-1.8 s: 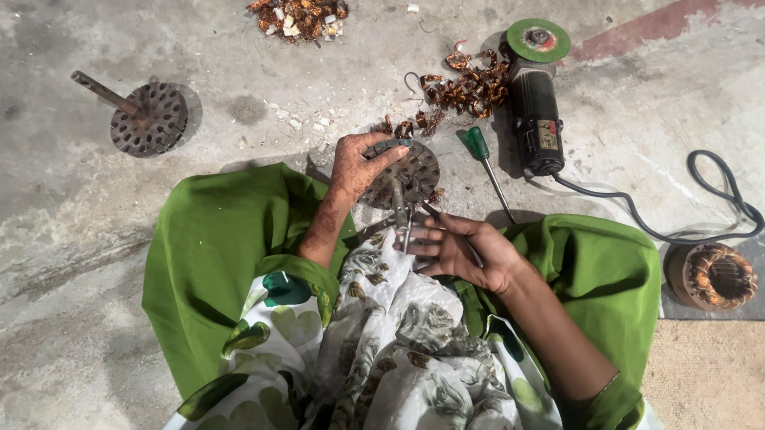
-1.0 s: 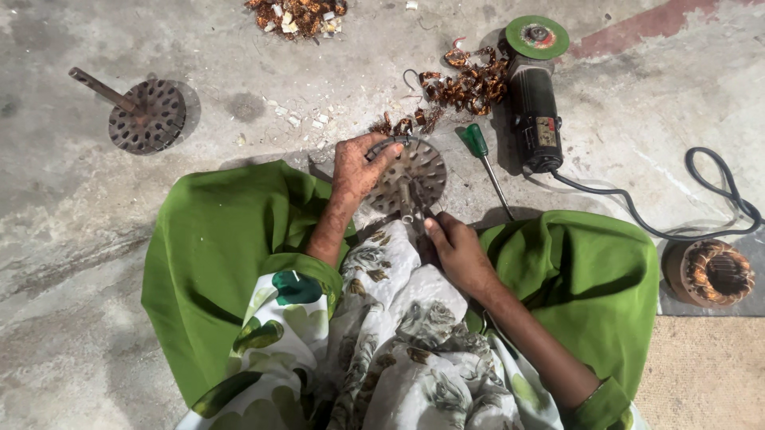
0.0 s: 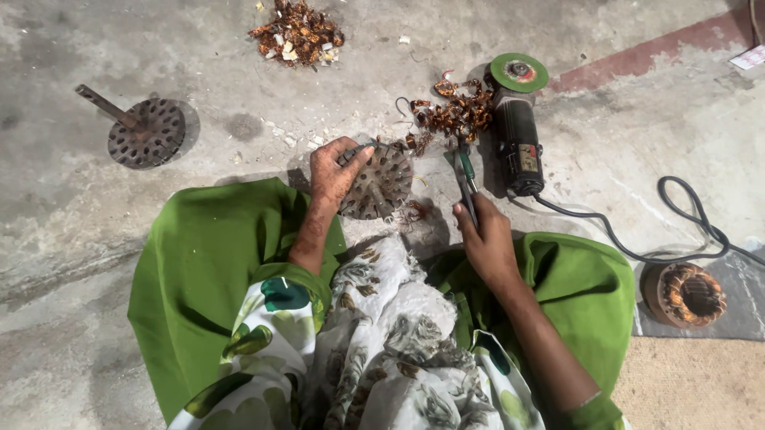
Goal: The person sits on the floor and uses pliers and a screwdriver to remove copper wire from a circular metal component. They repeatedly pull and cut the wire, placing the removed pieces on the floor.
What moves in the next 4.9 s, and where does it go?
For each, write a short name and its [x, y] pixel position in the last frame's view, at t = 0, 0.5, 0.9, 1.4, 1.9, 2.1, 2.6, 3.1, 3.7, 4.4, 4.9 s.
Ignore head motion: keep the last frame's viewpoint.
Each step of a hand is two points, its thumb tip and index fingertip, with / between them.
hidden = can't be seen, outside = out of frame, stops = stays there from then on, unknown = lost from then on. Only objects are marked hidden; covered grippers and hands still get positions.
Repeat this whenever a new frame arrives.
metal pliers: [465, 186] [489, 166] [571, 209] [574, 203] [657, 223] [657, 228] [522, 230] [459, 210] [456, 202] [490, 203] [548, 197]
small dark metal sleeve: [461, 148] [470, 135] [563, 187] [559, 170] [697, 195] [697, 208] [467, 236] [342, 211] [318, 201] [299, 230] [375, 228]
right hand: [457, 206]/[464, 214] [507, 189]/[504, 214] [560, 230]/[566, 260] [588, 215]/[562, 252] [670, 247]/[613, 264] [685, 259]/[624, 273] [578, 255]/[503, 267] [471, 224]/[435, 275] [456, 218]/[427, 270] [467, 237]/[441, 302] [451, 194]/[414, 253]

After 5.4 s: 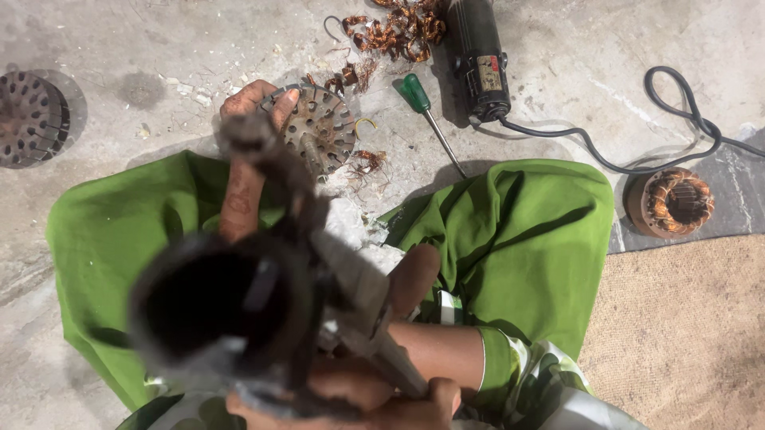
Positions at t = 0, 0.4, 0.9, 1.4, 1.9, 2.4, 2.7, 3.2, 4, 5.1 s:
slotted metal disc with shaft: [316, 129] [323, 128] [308, 145] [309, 136] [307, 137] [306, 137] [309, 134] [316, 136] [416, 125] [419, 118]
metal pliers: [365, 311] [370, 294] [352, 162] [396, 121] [380, 149] [395, 144] [405, 132] [375, 76] stops
small dark metal sleeve: [227, 305] [223, 235] [274, 74] [389, 77] hidden hidden hidden hidden hidden hidden
left hand: [298, 97]/[292, 102] [299, 104]/[293, 108] [290, 95]/[284, 99] [296, 100]/[284, 97] [298, 101]/[287, 99] [293, 99]/[287, 100] [289, 96]/[285, 93] [253, 176]/[295, 113] [346, 153]/[320, 52] [235, 75]/[266, 49]
right hand: [306, 95]/[263, 181] [293, 86]/[260, 169] [390, 186]/[365, 261] [399, 122]/[389, 142] [393, 168]/[373, 160] [396, 164]/[395, 168] [391, 155]/[394, 155] [329, 174]/[331, 149] [420, 132]/[412, 119] [409, 141]/[408, 144]

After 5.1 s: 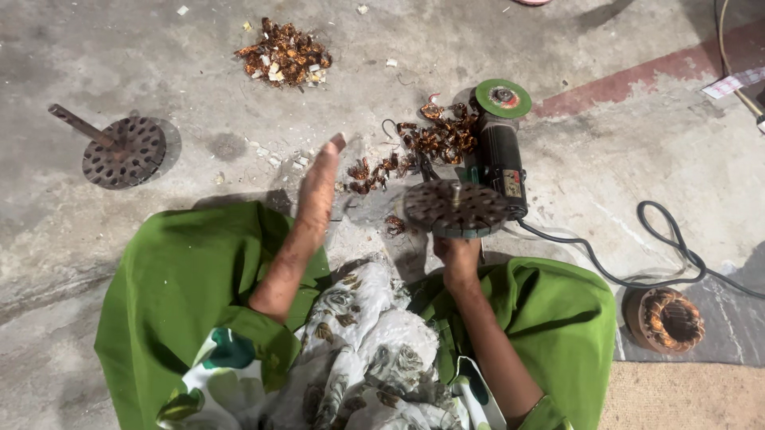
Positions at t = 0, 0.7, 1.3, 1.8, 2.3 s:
left hand: [340, 155]/[357, 140] [460, 264]/[487, 218] [492, 217]/[489, 222] [505, 280]/[507, 221] [378, 208]/[389, 186]
right hand: [445, 224]/[443, 227] [447, 215]/[439, 198] [444, 215]/[437, 224] [442, 212]/[437, 216] [427, 223]/[426, 224]

